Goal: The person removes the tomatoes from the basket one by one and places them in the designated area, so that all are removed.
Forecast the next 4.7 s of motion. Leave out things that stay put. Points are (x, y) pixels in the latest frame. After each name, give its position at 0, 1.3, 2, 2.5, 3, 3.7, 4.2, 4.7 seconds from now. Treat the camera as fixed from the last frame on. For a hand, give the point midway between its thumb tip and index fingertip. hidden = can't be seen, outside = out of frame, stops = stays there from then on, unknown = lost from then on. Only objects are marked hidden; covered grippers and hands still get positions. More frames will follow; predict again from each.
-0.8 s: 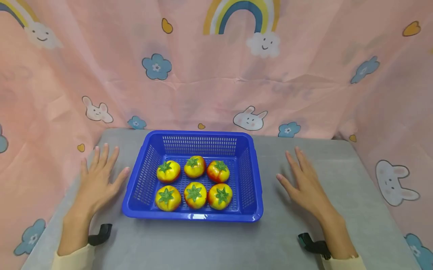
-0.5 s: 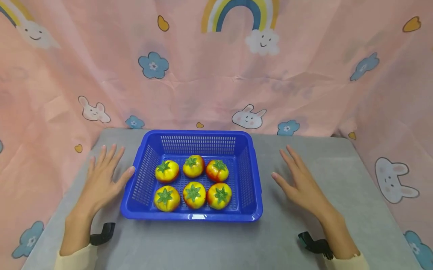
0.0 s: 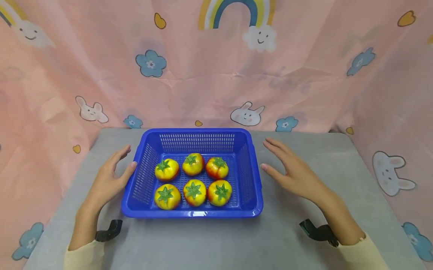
yellow-red tomato: (217, 168) (217, 168) (217, 168) (215, 167) (215, 167) (216, 163) (224, 161) (240, 158)
left hand: (142, 154) (148, 163) stops
right hand: (268, 154) (220, 153) (214, 162) (214, 167) (217, 167) (218, 164) (226, 163) (243, 159)

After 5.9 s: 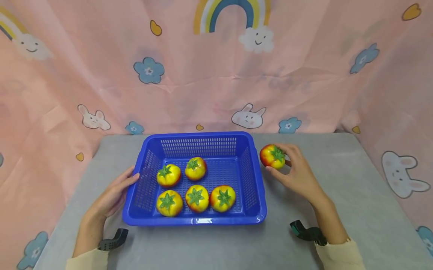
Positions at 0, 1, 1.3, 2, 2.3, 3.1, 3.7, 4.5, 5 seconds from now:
right hand: (275, 156) (274, 161) (275, 163) (273, 163) (274, 162) (277, 158) (275, 158) (256, 153) (231, 149)

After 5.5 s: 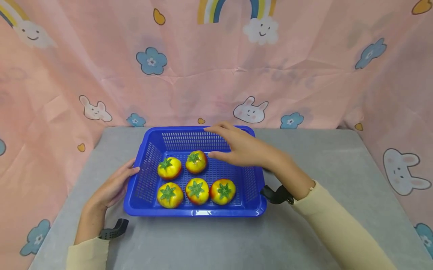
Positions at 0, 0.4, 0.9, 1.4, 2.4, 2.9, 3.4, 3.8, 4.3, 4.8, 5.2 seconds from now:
yellow-red tomato: (196, 162) (196, 162) (196, 162) (196, 163) (196, 162) (196, 160) (198, 157) (196, 156) (204, 153) (216, 152) (224, 149)
right hand: (213, 143) (200, 143) (194, 150) (195, 157) (196, 160) (194, 160) (197, 157) (196, 155) (204, 150) (218, 150) (226, 147)

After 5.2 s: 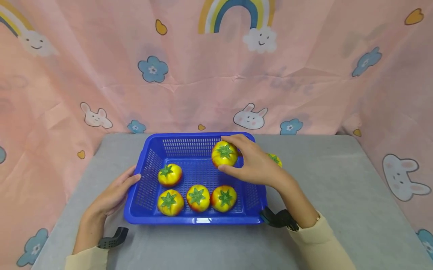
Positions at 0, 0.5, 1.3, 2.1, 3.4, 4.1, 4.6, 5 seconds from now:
yellow-red tomato: (225, 155) (240, 157) (270, 158) (284, 160) (297, 158) (296, 164) stops
right hand: (227, 153) (243, 153) (274, 155) (289, 158) (303, 155) (302, 161) (299, 163) (299, 164)

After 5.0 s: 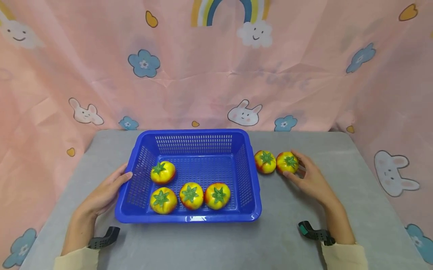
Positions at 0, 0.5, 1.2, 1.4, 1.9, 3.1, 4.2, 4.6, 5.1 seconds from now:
right hand: (293, 161) (292, 161) (292, 161) (294, 159) (295, 154) (272, 158) (224, 180) (218, 194) (217, 199)

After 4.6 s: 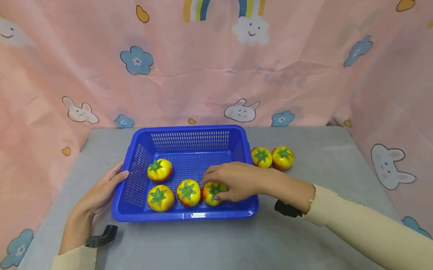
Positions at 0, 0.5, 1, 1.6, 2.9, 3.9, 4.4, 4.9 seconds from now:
yellow-red tomato: (214, 193) (213, 193) (212, 192) (207, 186) (210, 164) (237, 162) (254, 162) (267, 157)
right hand: (215, 191) (214, 196) (216, 192) (207, 186) (210, 167) (238, 162) (255, 161) (269, 155)

